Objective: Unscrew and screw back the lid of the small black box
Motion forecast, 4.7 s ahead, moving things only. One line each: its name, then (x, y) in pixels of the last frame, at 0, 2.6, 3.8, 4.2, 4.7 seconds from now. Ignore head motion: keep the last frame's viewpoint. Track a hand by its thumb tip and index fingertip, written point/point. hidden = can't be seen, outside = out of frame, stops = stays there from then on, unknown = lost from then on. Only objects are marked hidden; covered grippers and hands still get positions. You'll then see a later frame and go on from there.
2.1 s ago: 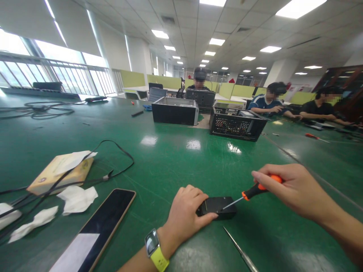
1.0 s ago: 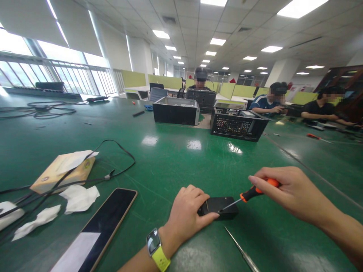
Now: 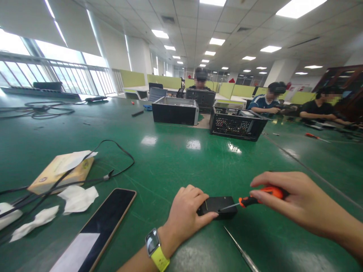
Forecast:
small black box: (217, 208) (218, 207) (267, 173) stops
small black box: (285, 190) (285, 190) (284, 181) (232, 196) (229, 200)
orange and black screwdriver: (251, 200) (268, 211) (268, 211) (268, 211) (259, 189)
silver metal screwdriver: (242, 252) (235, 253) (232, 245) stops
left hand: (217, 216)/(211, 202) (215, 215)/(210, 200) (209, 202)/(207, 190) (209, 209)/(206, 181) (211, 208)/(210, 195)
right hand: (255, 193)/(253, 193) (240, 253)/(250, 257) (282, 181)/(291, 182) (228, 205)/(224, 186) (265, 196)/(264, 193)

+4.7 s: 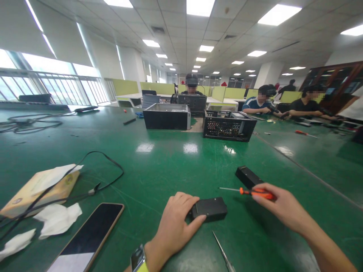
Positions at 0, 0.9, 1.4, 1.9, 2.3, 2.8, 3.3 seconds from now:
orange and black screwdriver: (248, 192) (251, 192) (233, 184) (233, 195) (229, 195) (232, 201) (255, 169)
left hand: (203, 216)/(201, 202) (206, 221)/(205, 206) stops
right hand: (256, 198)/(256, 195) (256, 185)/(253, 175) (232, 180)/(229, 171) (229, 176)/(239, 189) (225, 183)/(232, 187) (227, 196)/(230, 195) (263, 172)/(262, 169)

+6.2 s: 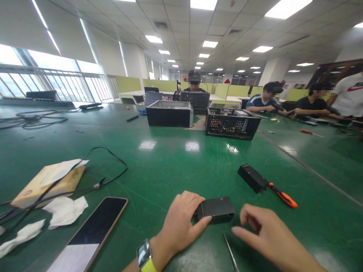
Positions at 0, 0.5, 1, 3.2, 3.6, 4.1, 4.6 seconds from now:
small black box: (253, 178) (253, 178) (253, 178) (208, 211) stops
small black box: (215, 210) (235, 198) (289, 184) hidden (290, 184) stops
orange and black screwdriver: (275, 189) (275, 189) (275, 189) (261, 180) (237, 176) (234, 179) (235, 181)
left hand: (209, 218)/(207, 204) (206, 216)/(203, 191) (203, 210)/(201, 191) (206, 218)/(206, 204) (206, 217)/(206, 203) (206, 218)/(206, 203) (210, 221)/(206, 204)
right hand: (235, 237)/(239, 230) (237, 204)/(237, 192) (283, 179)/(296, 179) (267, 181)/(263, 174) (237, 166)/(242, 170) (232, 168)/(237, 172) (238, 172)/(238, 176)

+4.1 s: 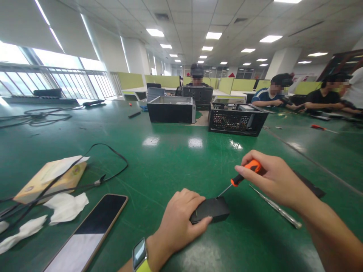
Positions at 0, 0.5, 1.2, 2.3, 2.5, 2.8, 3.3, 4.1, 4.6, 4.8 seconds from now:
orange and black screwdriver: (239, 178) (240, 181) (234, 192) (247, 180) (244, 185) stops
silver metal screwdriver: (276, 207) (276, 207) (276, 207) (276, 207) (276, 207) (277, 204) (255, 238) (231, 238) (225, 239) (225, 250)
right hand: (237, 167)/(242, 171) (244, 171)/(243, 176) (239, 174)/(239, 185) (251, 184)/(255, 184) (253, 196)/(255, 186) (274, 207)/(278, 210) (258, 250)/(261, 246) (230, 252)/(243, 256) (223, 252)/(235, 256) outside/(239, 266)

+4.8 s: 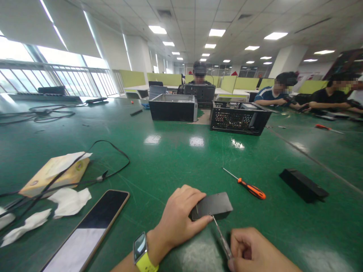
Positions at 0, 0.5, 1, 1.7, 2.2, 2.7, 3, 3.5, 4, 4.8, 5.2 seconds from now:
small black box: (212, 207) (211, 209) (227, 204) (279, 172) stops
small black box: (303, 186) (303, 186) (303, 186) (304, 185) (240, 202) (227, 211) (226, 211) (227, 210) stops
orange and black screwdriver: (244, 184) (244, 184) (244, 184) (244, 184) (244, 184) (247, 184) (271, 188) (269, 194) (271, 191) (256, 180) (250, 188)
silver metal screwdriver: (226, 247) (232, 250) stops
left hand: (212, 218)/(209, 198) (211, 219)/(208, 200) (212, 221)/(210, 192) (205, 208)/(205, 189) (208, 214)/(206, 187) (210, 215)/(211, 195) (210, 216)/(211, 198) stops
right hand: (232, 270)/(239, 263) (236, 240)/(247, 240) (230, 212)/(228, 194) (301, 178)/(315, 176) (244, 210)/(238, 190) (251, 192)/(249, 184) (288, 182)/(278, 182) (284, 185)/(277, 186) (281, 182)/(274, 179) (253, 178)/(247, 163) (250, 178)/(248, 169)

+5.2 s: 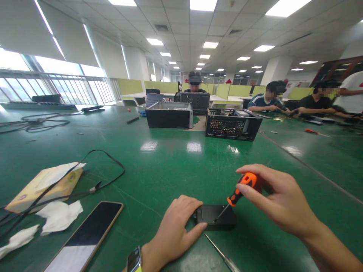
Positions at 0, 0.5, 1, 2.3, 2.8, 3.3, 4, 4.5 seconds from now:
orange and black screwdriver: (236, 196) (236, 200) (249, 189) (236, 207) stops
silver metal screwdriver: (225, 258) (225, 258) (225, 258) (266, 212) (266, 215) (265, 211) (266, 212) (253, 223)
right hand: (239, 186)/(238, 176) (239, 191)/(233, 175) (255, 182)/(259, 183) (271, 213)/(264, 210) (274, 217)/(266, 215) (271, 213)/(264, 210) (271, 213)/(265, 214) (248, 227)/(243, 226)

